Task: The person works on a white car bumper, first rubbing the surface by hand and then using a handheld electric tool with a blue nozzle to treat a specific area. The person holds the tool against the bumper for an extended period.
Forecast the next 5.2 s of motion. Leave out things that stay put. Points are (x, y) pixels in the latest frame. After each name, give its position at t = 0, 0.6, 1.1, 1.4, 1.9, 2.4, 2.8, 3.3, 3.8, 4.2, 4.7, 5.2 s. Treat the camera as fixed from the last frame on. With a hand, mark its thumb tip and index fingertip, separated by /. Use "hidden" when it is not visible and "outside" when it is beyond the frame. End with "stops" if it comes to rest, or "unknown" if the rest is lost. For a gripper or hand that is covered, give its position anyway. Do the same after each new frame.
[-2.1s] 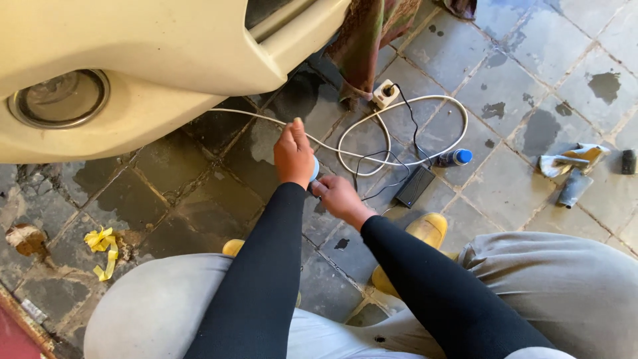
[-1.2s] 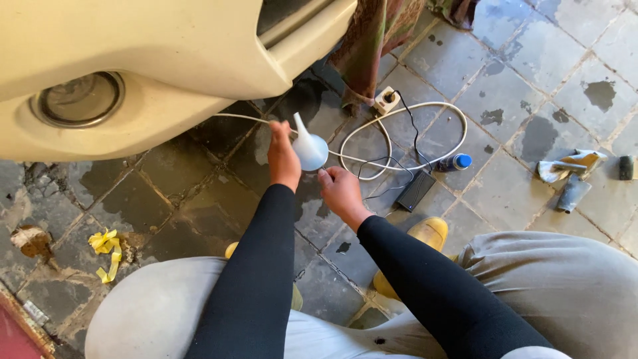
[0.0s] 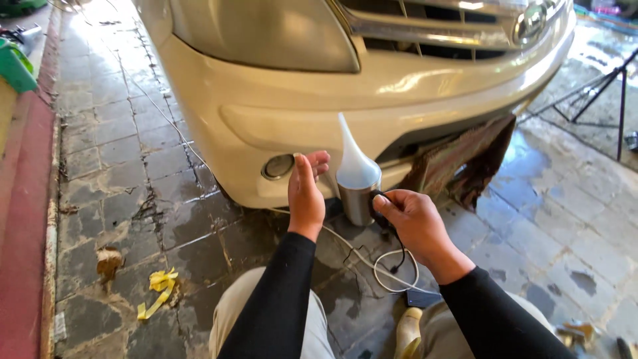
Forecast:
steel electric mug with pale blue funnel nozzle: (358, 184) (365, 150) (360, 153) (363, 155) (354, 154) (342, 161) (350, 162) (356, 161) (353, 162) (360, 161) (366, 158) (363, 150)
left hand: (297, 156)/(328, 154) (335, 156)/(333, 149) (342, 166)/(341, 157) (344, 165)/(344, 159) (327, 159)/(332, 155) (312, 155)/(323, 161) (321, 156)/(331, 161) (326, 158)/(336, 159) (317, 162)/(331, 165) (325, 162)/(338, 163) (329, 166)/(341, 167) (324, 162)/(339, 160)
right hand: (376, 199)/(374, 208) (374, 159)/(374, 180) (374, 156)/(372, 176) (377, 159)/(375, 179) (368, 159)/(368, 178) (355, 168)/(357, 186) (363, 168)/(365, 186) (367, 168)/(368, 186) (364, 169)/(366, 187) (372, 166)/(373, 186) (379, 162)/(378, 182) (376, 156)/(376, 176)

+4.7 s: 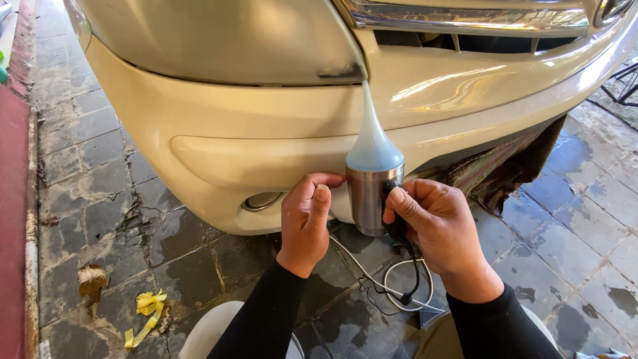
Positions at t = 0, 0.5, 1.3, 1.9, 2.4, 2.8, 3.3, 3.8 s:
steel electric mug with pale blue funnel nozzle: (374, 177) (371, 167) (370, 153) (355, 152) (361, 154) (350, 148) (355, 155) (363, 156)
left hand: (323, 190)/(340, 184) (315, 190)/(337, 178) (312, 193)/(340, 175) (293, 189)/(327, 171) (300, 190)/(331, 175) (288, 190)/(322, 172) (294, 193)/(326, 177) (305, 195)/(334, 180)
right hand: (393, 185)/(391, 209) (389, 177)/(388, 203) (393, 160)/(390, 189) (376, 159)/(377, 186) (382, 162)/(380, 189) (366, 157)/(367, 185) (371, 165)/(372, 192) (382, 164)/(380, 190)

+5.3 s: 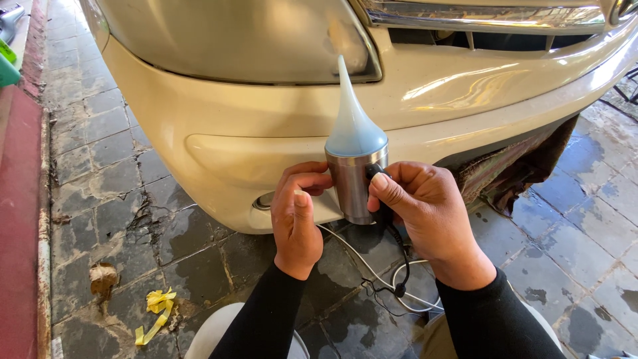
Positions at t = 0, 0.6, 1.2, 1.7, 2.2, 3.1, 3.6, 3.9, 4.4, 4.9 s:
steel electric mug with pale blue funnel nozzle: (356, 162) (368, 161) (370, 163) (356, 166) (358, 166) (375, 164) (396, 143) (405, 127) (396, 104) (390, 89)
left hand: (298, 191)/(333, 180) (309, 191)/(341, 183) (311, 189)/(345, 182) (299, 188)/(334, 180) (301, 187)/(334, 179) (317, 190)/(348, 182) (342, 209)/(371, 179) (346, 210)/(373, 181) (345, 213)/(372, 181) (348, 216)/(374, 183)
right hand: (374, 172)/(375, 196) (384, 170)/(385, 196) (386, 174)/(387, 200) (373, 176)/(376, 199) (374, 175)/(377, 199) (392, 173)/(391, 199) (432, 138)/(424, 167) (448, 123)/(440, 145) (441, 90)/(436, 122) (435, 67)/(430, 102)

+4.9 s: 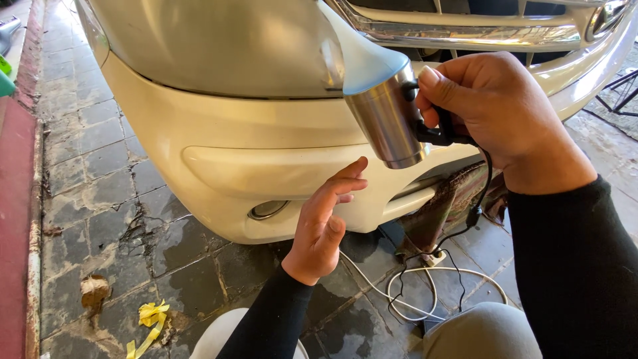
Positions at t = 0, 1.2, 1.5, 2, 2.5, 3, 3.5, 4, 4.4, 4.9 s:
steel electric mug with pale blue funnel nozzle: (381, 97) (395, 137) (403, 145) (410, 159) (408, 163) (406, 155) (409, 166) (391, 176) (368, 174) (351, 174)
left hand: (344, 219)/(368, 187) (345, 220)/(369, 191) (348, 220)/(371, 192) (352, 221)/(375, 192) (352, 222)/(377, 192) (353, 221)/(377, 191) (348, 218)/(373, 191) (339, 204)/(366, 176) (316, 187)/(346, 169) (294, 180)/(327, 170)
right hand: (422, 76)/(420, 109) (438, 129)/(435, 155) (445, 139)/(443, 163) (452, 155)/(447, 175) (447, 162)/(442, 179) (448, 153)/(443, 172) (449, 167)/(441, 181) (420, 176)/(415, 197) (386, 183)/(386, 206) (361, 182)/(364, 210)

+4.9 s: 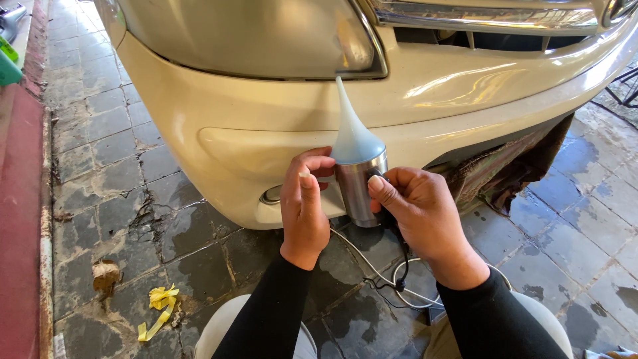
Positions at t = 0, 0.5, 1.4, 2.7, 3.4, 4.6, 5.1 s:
steel electric mug with pale blue funnel nozzle: (360, 168) (336, 167) (287, 170) (316, 166) (334, 168) (324, 165) (302, 164)
left hand: (304, 172)/(336, 163) (275, 167)/(310, 162) (211, 167)/(260, 162) (247, 167)/(290, 164) (267, 171)/(308, 168) (253, 172)/(298, 167) (226, 170)/(277, 164)
right hand: (370, 177)/(372, 205) (341, 177)/(348, 208) (292, 182)/(302, 208) (323, 178)/(326, 206) (342, 176)/(343, 202) (332, 173)/(336, 202) (309, 175)/(314, 203)

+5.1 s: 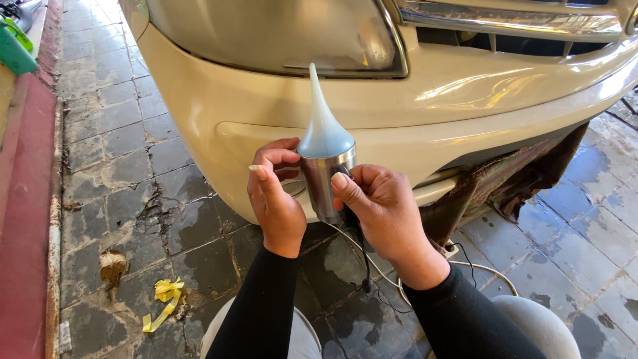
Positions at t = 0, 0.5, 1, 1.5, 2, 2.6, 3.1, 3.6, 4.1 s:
steel electric mug with pale blue funnel nozzle: (327, 162) (305, 162) (307, 158) (320, 158) (332, 160) (347, 159) (367, 158) (347, 156) (319, 156)
left hand: (254, 163)/(301, 161) (228, 163)/(279, 160) (227, 165)/(280, 157) (244, 164)/(295, 155) (260, 169)/(306, 156) (280, 171)/(322, 152) (305, 178)/(345, 154) (279, 178)/(324, 158) (244, 174)/(294, 158)
right hand: (334, 173)/(337, 201) (310, 173)/(316, 203) (311, 169)/(315, 201) (325, 170)/(328, 200) (336, 171)/(338, 200) (354, 171)/(353, 197) (379, 171)/(374, 194) (356, 169)/(355, 195) (327, 169)/(330, 199)

